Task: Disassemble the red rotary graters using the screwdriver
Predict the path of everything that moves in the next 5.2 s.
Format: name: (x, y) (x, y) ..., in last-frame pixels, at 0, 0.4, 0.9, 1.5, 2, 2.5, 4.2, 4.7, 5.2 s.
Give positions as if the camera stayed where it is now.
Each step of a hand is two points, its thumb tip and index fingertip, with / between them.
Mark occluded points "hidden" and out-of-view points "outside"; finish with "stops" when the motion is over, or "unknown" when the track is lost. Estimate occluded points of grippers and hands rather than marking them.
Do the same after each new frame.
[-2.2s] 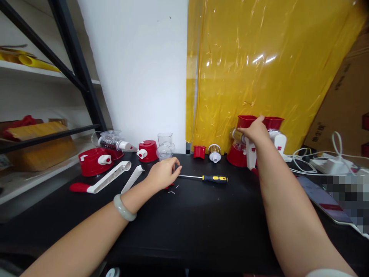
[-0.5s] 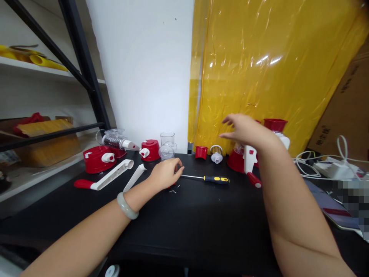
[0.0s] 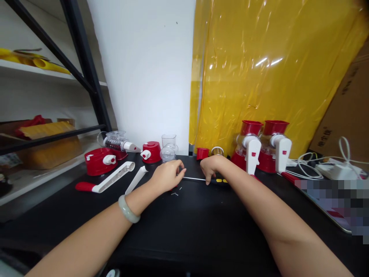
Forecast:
black and yellow screwdriver: (206, 180) (211, 173) (204, 189) stops
red food pusher: (251, 128) (251, 128) (251, 127) (250, 126) (252, 106) (202, 155) (201, 160) (201, 159) (204, 158)
right hand: (207, 190)/(211, 181) (211, 176)/(211, 172) (233, 129)/(235, 123) (251, 122)/(252, 123) (254, 106)/(256, 105) (199, 150)/(201, 149) (201, 166)/(200, 162) (202, 165)/(201, 161) (207, 152)/(207, 147)

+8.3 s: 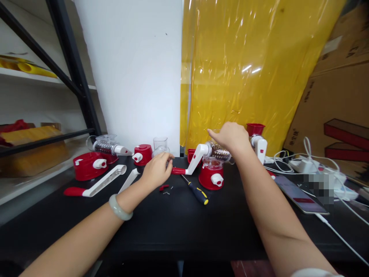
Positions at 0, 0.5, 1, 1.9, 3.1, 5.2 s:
white crank handle with red grip: (193, 163) (194, 163) (190, 168) (191, 171) (189, 169) (175, 196)
metal grater drum with white ends: (217, 151) (217, 151) (213, 152) (217, 153) (219, 153) (228, 157)
left hand: (172, 161)/(174, 160) (196, 156)/(192, 143) (201, 145)/(198, 151) (201, 143)/(204, 148) (204, 143)/(206, 148) (192, 166)/(182, 168)
right hand: (206, 131)/(219, 134) (237, 147)/(232, 153) (222, 160)/(219, 155) (223, 160)/(220, 155) (224, 160)/(221, 156) (223, 143)/(224, 142)

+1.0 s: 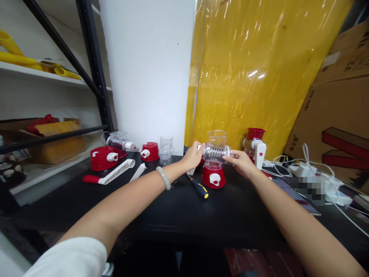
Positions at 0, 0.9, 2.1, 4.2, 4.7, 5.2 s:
white crank handle with red grip: (193, 165) (194, 168) (192, 165) (179, 188) (180, 188) (186, 169)
metal grater drum with white ends: (215, 152) (218, 152) (220, 153) (229, 158) (224, 156) (218, 154)
left hand: (204, 145)/(202, 150) (204, 143)/(206, 147) (207, 143)/(209, 148) (195, 163)/(186, 165) (196, 167)/(189, 168) (198, 163)/(194, 161)
right hand: (222, 158)/(220, 154) (223, 158)/(221, 155) (225, 159)/(222, 155) (225, 144)/(226, 143) unknown

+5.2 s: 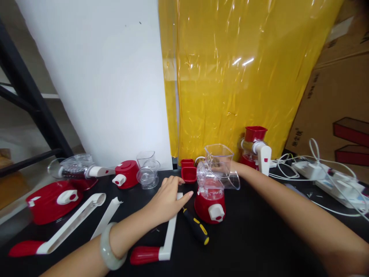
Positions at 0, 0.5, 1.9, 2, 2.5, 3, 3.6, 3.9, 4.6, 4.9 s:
red grater base: (210, 207) (210, 207) (213, 207) (213, 207) (213, 206) (210, 197) (205, 205) (205, 205) (210, 186) (117, 139)
clear plastic grater housing: (216, 168) (216, 168) (215, 177) (215, 177) (213, 175) (250, 167) (211, 160) (148, 164) (100, 245) (99, 252)
left hand: (191, 192)/(185, 186) (204, 200)/(195, 180) (212, 228)/(205, 193) (211, 224)/(206, 192) (210, 223)/(206, 193) (213, 203)/(203, 174) (209, 197)/(193, 150) (155, 191)/(142, 156) (93, 273)/(80, 245) outside/(78, 247)
right hand: (210, 167)/(208, 160) (211, 175)/(207, 166) (201, 156)/(207, 151) (201, 156)/(207, 153) (207, 162)/(202, 159) (249, 149)/(239, 142) (206, 142)/(199, 136) (154, 156)/(138, 128) (209, 186)/(195, 170) (137, 145)/(117, 121)

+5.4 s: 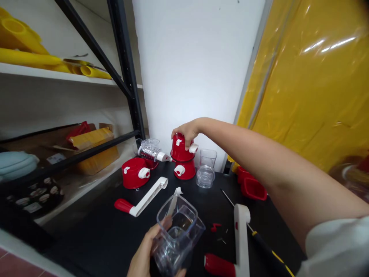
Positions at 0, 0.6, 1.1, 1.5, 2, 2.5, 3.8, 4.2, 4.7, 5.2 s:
clear plastic grater housing: (206, 168) (206, 168) (206, 168) (206, 168) (206, 168) (206, 168) (208, 166) (217, 163) (231, 158) (220, 162)
right hand: (189, 152)/(173, 140) (191, 156)/(174, 142) (176, 154)/(181, 140) (179, 152)/(175, 143) (176, 149)/(178, 141) (176, 143)/(179, 133) (205, 157)/(210, 146) unknown

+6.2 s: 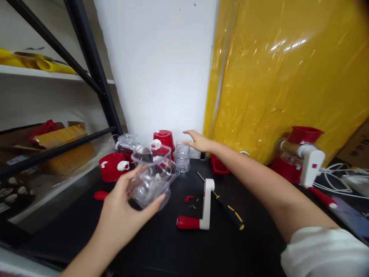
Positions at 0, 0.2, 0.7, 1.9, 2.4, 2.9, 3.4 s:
black and yellow screwdriver: (220, 199) (220, 199) (220, 199) (220, 199) (220, 199) (225, 187) (232, 174)
clear plastic grater housing: (153, 177) (187, 138) (270, 152) hidden (276, 170) stops
clear plastic grater housing: (182, 157) (182, 157) (182, 157) (184, 155) (185, 154) (189, 154) (173, 152)
left hand: (162, 197)/(145, 170) (195, 163)/(177, 133) (206, 152)/(197, 129) (192, 162)/(175, 144) (197, 161)/(180, 145) (177, 153)/(185, 151) (156, 155)/(171, 149)
right hand: (181, 139)/(183, 132) (203, 118)/(193, 111) (273, 143)/(263, 119) unknown

